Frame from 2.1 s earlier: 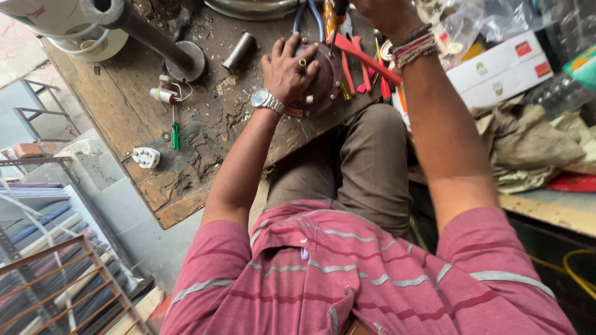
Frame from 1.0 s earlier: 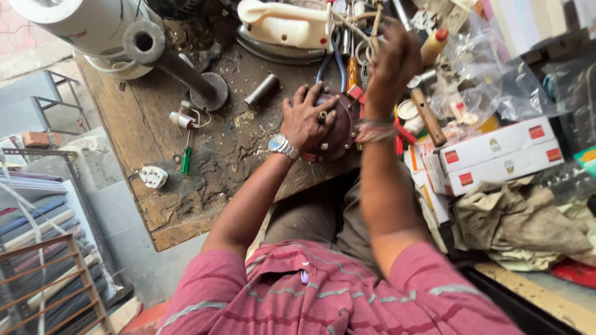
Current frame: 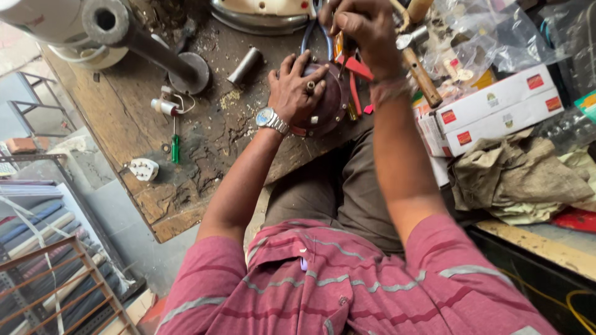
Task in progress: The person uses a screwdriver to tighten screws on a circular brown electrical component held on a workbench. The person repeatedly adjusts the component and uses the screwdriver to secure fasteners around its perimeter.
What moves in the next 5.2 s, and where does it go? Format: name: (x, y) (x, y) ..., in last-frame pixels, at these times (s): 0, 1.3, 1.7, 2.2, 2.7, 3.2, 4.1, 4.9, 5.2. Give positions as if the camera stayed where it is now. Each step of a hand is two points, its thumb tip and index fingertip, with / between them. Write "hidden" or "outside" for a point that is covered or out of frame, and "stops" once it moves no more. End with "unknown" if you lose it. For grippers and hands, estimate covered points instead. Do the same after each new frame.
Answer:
black-handled screwdriver: (347, 48) (364, 80) (377, 102) (366, 98) (381, 88) (378, 90) (364, 81) (370, 69) (360, 76)
left hand: (321, 88)/(326, 70) (314, 89)/(312, 69) (309, 86)/(303, 64) (315, 91)/(293, 66) (318, 83)/(301, 59) (315, 82)/(299, 64) (319, 86)/(294, 67) (317, 84)/(308, 59) (316, 82)/(307, 58)
right hand: (341, 19)/(337, 29) (346, 81)/(390, 45) (369, 101)/(414, 76) (355, 97)/(377, 71) (375, 84)/(412, 57) (369, 81)/(417, 63) (364, 77)/(374, 50) (367, 49)/(402, 40) (364, 76)/(367, 54)

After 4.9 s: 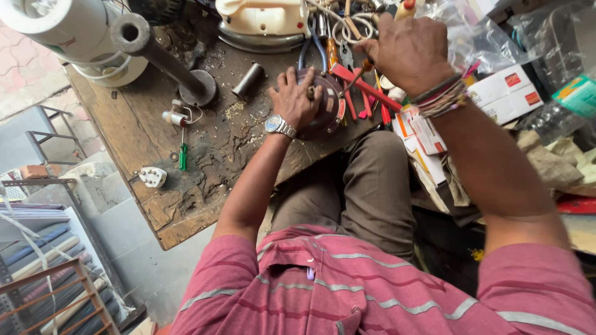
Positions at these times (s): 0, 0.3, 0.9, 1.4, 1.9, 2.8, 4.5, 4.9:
black-handled screwdriver: (367, 66) (359, 70) (356, 73) (364, 75) (372, 78) (363, 74) (346, 81) (347, 82)
right hand: (363, 48)/(394, 39) (363, 69)/(364, 49) (357, 79)/(359, 53) (370, 72)/(380, 62) (374, 73)/(386, 69) (368, 44)/(371, 42) (341, 67)/(354, 47) (342, 61)/(365, 52)

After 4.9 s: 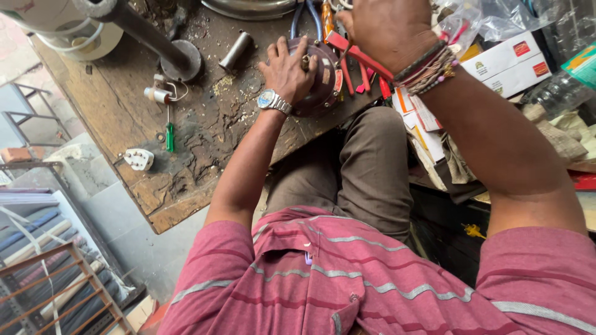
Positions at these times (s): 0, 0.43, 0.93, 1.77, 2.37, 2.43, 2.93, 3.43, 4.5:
black-handled screwdriver: (346, 50) (346, 52) (344, 52) (349, 52) (348, 54) (348, 54) (346, 54) (345, 50) (351, 37)
right hand: (340, 26)/(365, 14) (348, 28)/(361, 11) (341, 39)/(346, 20) (350, 52)/(358, 34) (350, 48)/(353, 32) (348, 49)/(353, 33) (341, 47)/(352, 29) (329, 39)/(346, 10) (350, 20)/(370, 18)

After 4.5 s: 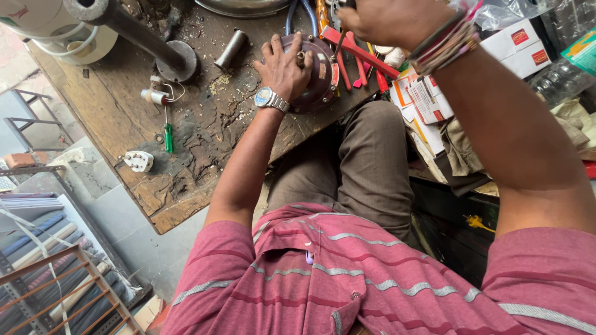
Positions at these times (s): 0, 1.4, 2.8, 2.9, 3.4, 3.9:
black-handled screwdriver: (344, 30) (339, 48) (379, 24) (371, 36) (371, 36) (370, 30)
left hand: (307, 55)/(295, 33) (307, 55)/(295, 33) (307, 55)/(297, 31) (307, 56)/(300, 32) (307, 59)/(301, 33) (310, 61)/(272, 28)
right hand: (342, 12)/(362, 9) (332, 34)/(342, 9) (385, 37)/(383, 31) (377, 46)/(373, 43) (331, 62)/(334, 56) (363, 52)/(374, 35)

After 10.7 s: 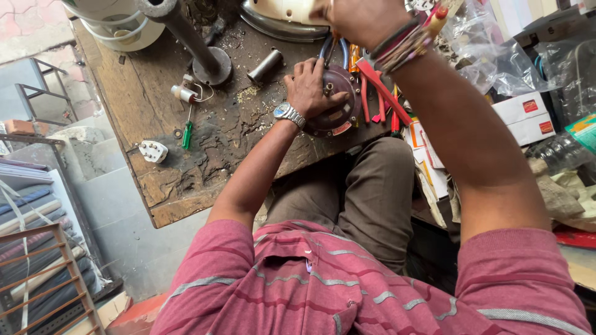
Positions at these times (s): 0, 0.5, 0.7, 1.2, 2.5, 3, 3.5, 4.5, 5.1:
black-handled screwdriver: (333, 39) (337, 41) (344, 43) (414, 71) (406, 78) stops
wooden-handled ball-peen hammer: (426, 82) (426, 82) (426, 82) (426, 82) (426, 82) (401, 116) (377, 150) (374, 142) (441, 92)
right hand: (321, 17)/(337, 12) (333, 22)/(327, 9) (339, 37)/(340, 15) (403, 87)/(411, 72) (351, 113)/(357, 101) (424, 90)/(425, 85) (378, 160)/(375, 144) (379, 155)/(373, 139) (445, 101)/(446, 92)

